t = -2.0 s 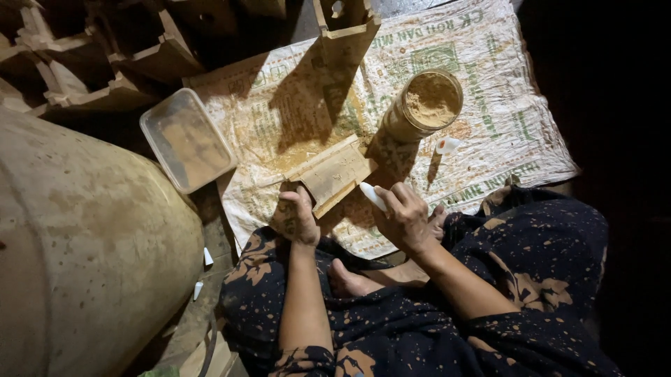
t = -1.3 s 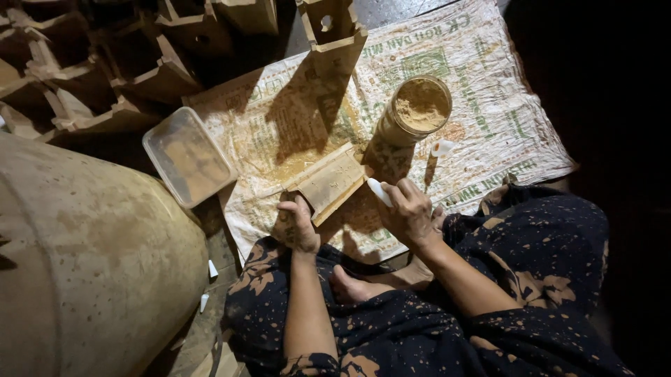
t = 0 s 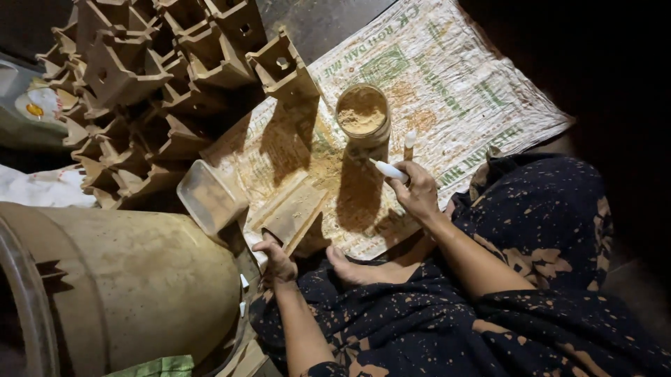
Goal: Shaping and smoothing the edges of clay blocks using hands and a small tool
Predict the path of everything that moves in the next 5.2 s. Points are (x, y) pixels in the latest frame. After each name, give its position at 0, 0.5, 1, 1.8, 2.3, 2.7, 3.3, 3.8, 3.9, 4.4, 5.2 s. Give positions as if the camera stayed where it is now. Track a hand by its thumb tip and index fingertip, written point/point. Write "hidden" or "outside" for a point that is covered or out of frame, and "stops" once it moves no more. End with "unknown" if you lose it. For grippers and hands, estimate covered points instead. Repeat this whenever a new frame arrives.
tan tapered hollow block: (291, 213) (288, 190) (290, 195) (305, 210) (303, 217) (302, 212) (306, 209) (292, 200) (295, 192) (297, 187) (314, 193)
small white glue bottle: (390, 171) (424, 156) (453, 140) (445, 141) stops
left hand: (273, 232)/(256, 225) (303, 225)/(300, 218) (302, 207)/(289, 207) (310, 250)/(288, 231) (292, 235)/(288, 231) (300, 233)/(295, 230) (303, 234)/(297, 230) (294, 220)/(281, 213) (301, 217)/(284, 210) (292, 213)/(289, 213) (302, 207)/(287, 207)
right hand: (390, 177)/(395, 167) (423, 162)/(430, 150) (445, 140)/(456, 133) (443, 144)/(449, 136) (459, 145)/(468, 125) (339, 190)/(345, 174) (336, 180)/(337, 169) (376, 141)/(368, 137) (373, 127)/(370, 125) (364, 128)/(364, 130) (339, 194)/(338, 181)

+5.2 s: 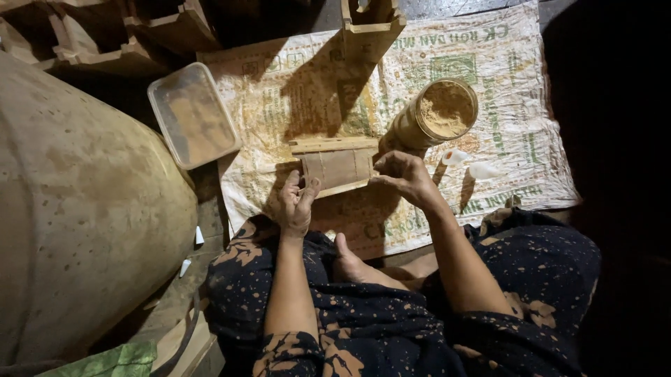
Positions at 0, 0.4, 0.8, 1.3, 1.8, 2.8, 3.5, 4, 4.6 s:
left hand: (318, 178)/(298, 171) (324, 181)/(304, 172) (324, 181)/(305, 172) (326, 182)/(308, 172) (326, 181)/(307, 171) (319, 177)/(318, 183) (316, 179)/(313, 182) (320, 176)/(308, 173) (317, 176)/(314, 176)
right hand: (373, 180)/(376, 166) (373, 185)/(379, 170) (379, 185)/(386, 173) (375, 184)/(381, 173) (372, 179)/(382, 162) (447, 119)/(447, 120) (372, 180)/(373, 177) (367, 171)/(384, 150) (367, 170)/(380, 144)

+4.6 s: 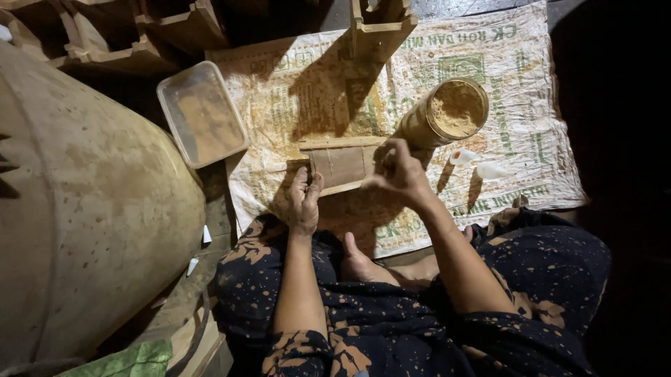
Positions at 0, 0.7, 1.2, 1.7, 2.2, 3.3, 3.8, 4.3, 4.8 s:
tan tapered hollow block: (342, 164) (336, 158) (334, 156) (332, 154) (333, 153) (346, 164) stops
left hand: (321, 174)/(317, 174) (330, 172)/(315, 166) (327, 175)/(315, 169) (316, 177)/(308, 170) (322, 179)/(315, 175) (326, 177)/(325, 170) (325, 176)/(326, 174) (343, 198)/(318, 167) (345, 198)/(320, 166)
right hand: (371, 170)/(384, 144) (455, 124)/(456, 130) (391, 152)/(391, 159) (345, 185)/(350, 166) (338, 191)/(344, 173) (365, 180)/(367, 133) (410, 127)/(413, 122) (451, 111)/(455, 113) (366, 185)/(368, 182)

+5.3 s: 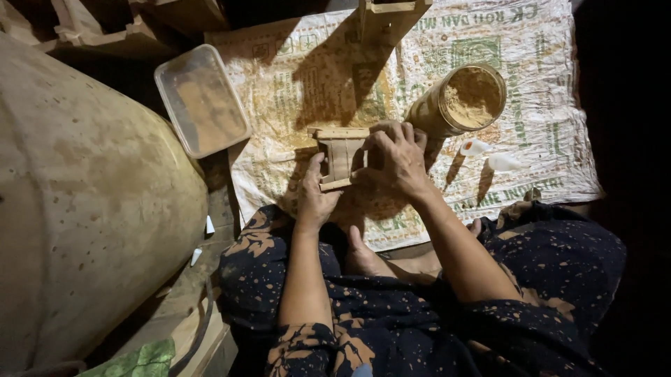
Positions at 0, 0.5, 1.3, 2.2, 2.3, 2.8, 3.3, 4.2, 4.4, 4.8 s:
tan tapered hollow block: (352, 156) (352, 156) (361, 157) (360, 154) (360, 153) (360, 153) (358, 154) (360, 150) (360, 151) (375, 151)
left hand: (341, 191)/(325, 155) (339, 190)/(320, 153) (344, 187)/(326, 153) (341, 185)/(330, 150) (339, 187)/(330, 150) (346, 183)/(330, 149) (346, 184)/(328, 149) (330, 174)/(327, 147) (328, 172)/(327, 149) (336, 163)/(338, 151)
right hand: (360, 173)/(367, 147) (359, 176)/(364, 141) (476, 107)/(480, 114) (357, 170)/(365, 162) (357, 166)/(365, 159) (433, 117)/(435, 118) (465, 104)/(470, 106) (345, 199)/(331, 181) (340, 195)/(336, 188) (345, 197)/(349, 184)

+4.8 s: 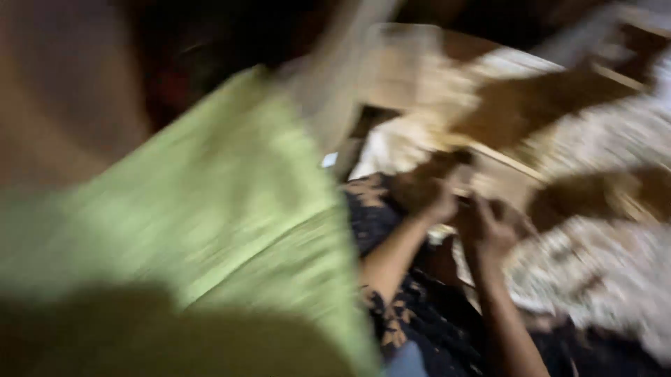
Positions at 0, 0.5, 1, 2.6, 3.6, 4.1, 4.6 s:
tan tapered hollow block: (497, 176) (500, 175) (503, 174) (532, 183) (534, 177) (526, 182) (532, 180)
left hand: (452, 181)/(457, 170) (365, 172)/(367, 162) (481, 191)/(482, 184) (504, 204)/(493, 174) (493, 179)/(499, 173) (508, 204)/(493, 174) (510, 202)/(496, 172)
right hand: (469, 204)/(475, 192) (479, 244)/(488, 226) (497, 217)/(497, 190) (644, 136)/(652, 141) (519, 186)/(528, 178) outside (637, 149)/(640, 156)

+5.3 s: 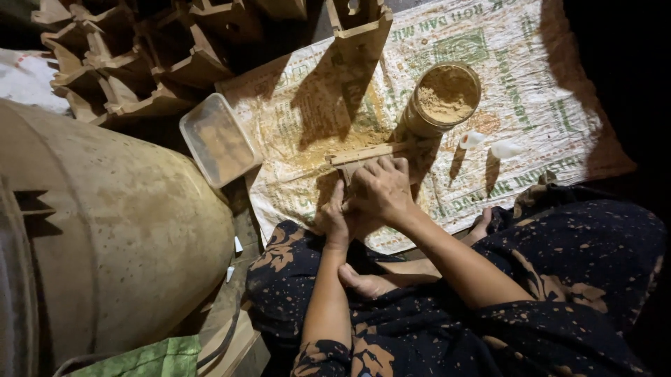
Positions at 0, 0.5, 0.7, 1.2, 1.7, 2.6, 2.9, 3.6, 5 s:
right hand: (350, 198)/(360, 183) (358, 188)/(366, 179) (360, 178)/(366, 170) (444, 100)/(459, 105) (366, 193)/(371, 194) (356, 181)/(368, 178) (414, 123)/(419, 123) (431, 158)/(434, 162) (447, 113)/(452, 117)

